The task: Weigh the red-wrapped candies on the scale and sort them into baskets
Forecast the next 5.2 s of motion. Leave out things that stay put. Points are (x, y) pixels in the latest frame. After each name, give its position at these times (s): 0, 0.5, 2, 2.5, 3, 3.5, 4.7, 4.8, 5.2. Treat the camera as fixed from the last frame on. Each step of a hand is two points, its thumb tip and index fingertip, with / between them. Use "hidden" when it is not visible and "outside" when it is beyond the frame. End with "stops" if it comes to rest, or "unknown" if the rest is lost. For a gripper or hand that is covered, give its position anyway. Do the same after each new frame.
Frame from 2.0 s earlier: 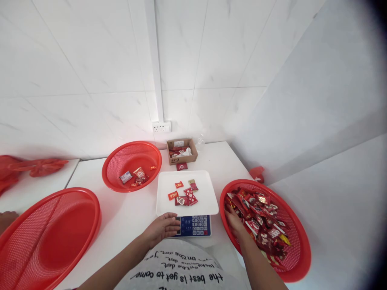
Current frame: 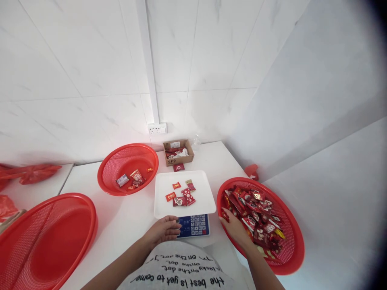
bunch of red-wrapped candies: (182, 195) (182, 195) (182, 195) (182, 195) (182, 195) (182, 196) (189, 193) (189, 192) (160, 187)
small red and gold candy: (225, 216) (197, 212) hidden hidden hidden hidden hidden hidden hidden
small red candy with yellow label: hidden hidden (228, 220) (228, 219) (224, 214) (221, 215) (223, 218) stops
left hand: (178, 220)/(177, 219) (181, 219)/(181, 219) (177, 206)/(173, 202) (176, 201)/(171, 199) (185, 210)/(184, 210) (181, 206)/(178, 190) (193, 190)/(191, 192) (191, 187)/(190, 190) (156, 172)/(157, 175)
right hand: (221, 216)/(220, 208) (199, 214)/(196, 209) (228, 224)/(224, 217) (227, 225)/(222, 221) (218, 214)/(216, 207) (217, 213)/(215, 207) (221, 217)/(216, 212) stops

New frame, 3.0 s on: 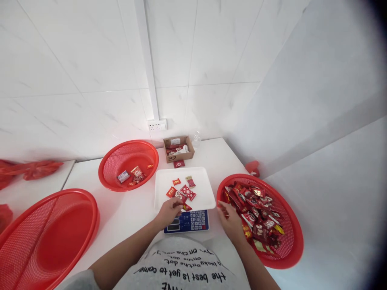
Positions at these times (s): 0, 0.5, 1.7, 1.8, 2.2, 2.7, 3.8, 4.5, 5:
bunch of red-wrapped candies: (182, 192) (181, 192) (188, 189) (188, 188) (159, 183) hidden (90, 226) (90, 226) hidden
small red candy with yellow label: (223, 209) (220, 210) (221, 213) (221, 213) (222, 213) (222, 211) (177, 192) stops
left hand: (184, 205)/(183, 206) (180, 202)/(177, 187) (192, 186)/(190, 188) (190, 183)/(189, 186) (155, 168)/(157, 171) unknown
right hand: (217, 210)/(215, 203) (216, 209)/(214, 202) (220, 213)/(215, 208) (219, 213)/(215, 208) (219, 212)/(216, 208) (217, 209)/(215, 205) (225, 206)/(223, 199) (222, 207)/(225, 197) (223, 210)/(219, 209)

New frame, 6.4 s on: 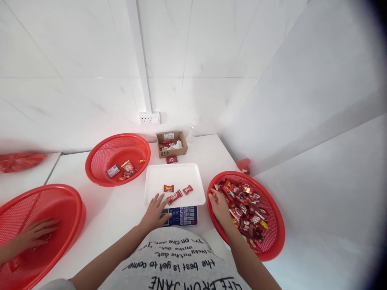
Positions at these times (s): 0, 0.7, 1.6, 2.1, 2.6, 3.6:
left hand: (169, 213)/(169, 200) (168, 209)/(173, 200) (165, 210)/(168, 201) (170, 195)/(174, 187) (163, 198)/(170, 188) (172, 207)/(180, 200)
right hand: (209, 195)/(209, 190) (213, 209)/(211, 206) (216, 214)/(213, 207) (213, 217)/(209, 212) (214, 218)/(211, 217) (211, 193)/(207, 189)

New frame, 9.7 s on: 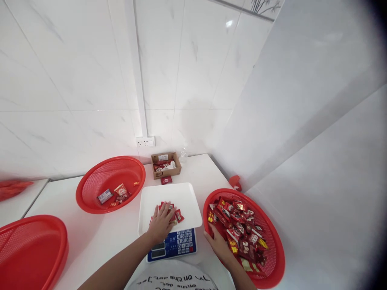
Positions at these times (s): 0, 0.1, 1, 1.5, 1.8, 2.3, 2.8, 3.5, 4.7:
red candy packet with white label: (167, 205) (168, 205) (170, 202) (170, 202) (170, 202) (170, 202) (174, 198) stops
small shiny red candy: hidden hidden (205, 223) (191, 217) (186, 210) (181, 205) hidden hidden hidden
left hand: (172, 222)/(176, 208) (169, 223)/(173, 208) (163, 228)/(167, 219) (166, 224)/(169, 215) (164, 222)/(168, 214) (169, 219)/(169, 208) (185, 219)/(186, 205) (167, 236)/(169, 218) (169, 234)/(167, 216)
right hand: (205, 231)/(207, 223) (205, 231)/(207, 223) (206, 220)/(204, 213) (187, 218)/(187, 208) (183, 213)/(185, 200) (202, 224)/(199, 215) (204, 235)/(207, 222) (205, 234)/(208, 221) (203, 229)/(207, 218)

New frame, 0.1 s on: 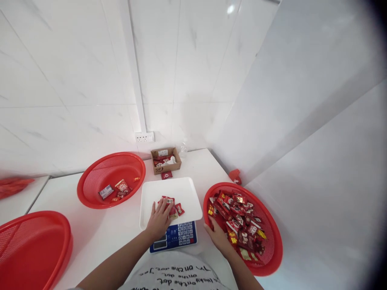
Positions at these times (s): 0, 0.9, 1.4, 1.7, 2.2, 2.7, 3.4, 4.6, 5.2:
red candy packet with white label: (168, 200) (171, 196) (171, 196) (171, 196) (171, 196) (175, 193) (176, 193) (176, 193) (180, 192)
small shiny red candy: hidden (206, 217) (191, 211) (187, 204) (181, 200) hidden hidden hidden hidden
left hand: (170, 217)/(173, 203) (164, 222)/(168, 213) (167, 218)/(170, 209) (165, 216)/(169, 208) (169, 213)/(169, 203) (186, 213)/(186, 199) (168, 229)/(170, 212) (170, 228)/(168, 211) (183, 205)/(181, 192)
right hand: (206, 224)/(208, 216) (206, 213)/(205, 206) (188, 212)/(187, 202) (183, 207)/(185, 195) (202, 217)/(199, 209) (204, 228)/(208, 215) (205, 227)/(209, 214) (203, 222)/(207, 211) (204, 221)/(207, 210)

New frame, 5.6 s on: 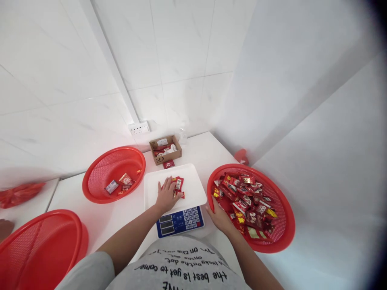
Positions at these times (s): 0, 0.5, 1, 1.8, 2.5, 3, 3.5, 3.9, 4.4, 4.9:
small red plastic basket with a few packets: (114, 175) (114, 175) (114, 175) (114, 175) (114, 175) (114, 175) (114, 175) (114, 175) (114, 175) (115, 185)
left hand: (181, 193)/(177, 182) (182, 195)/(179, 184) (184, 198)/(183, 185) (182, 191)/(181, 181) (182, 196)/(181, 183) (183, 197)/(182, 187) (185, 192)/(182, 181) (171, 189)/(169, 177) (117, 200)/(115, 195) (102, 205)/(93, 205)

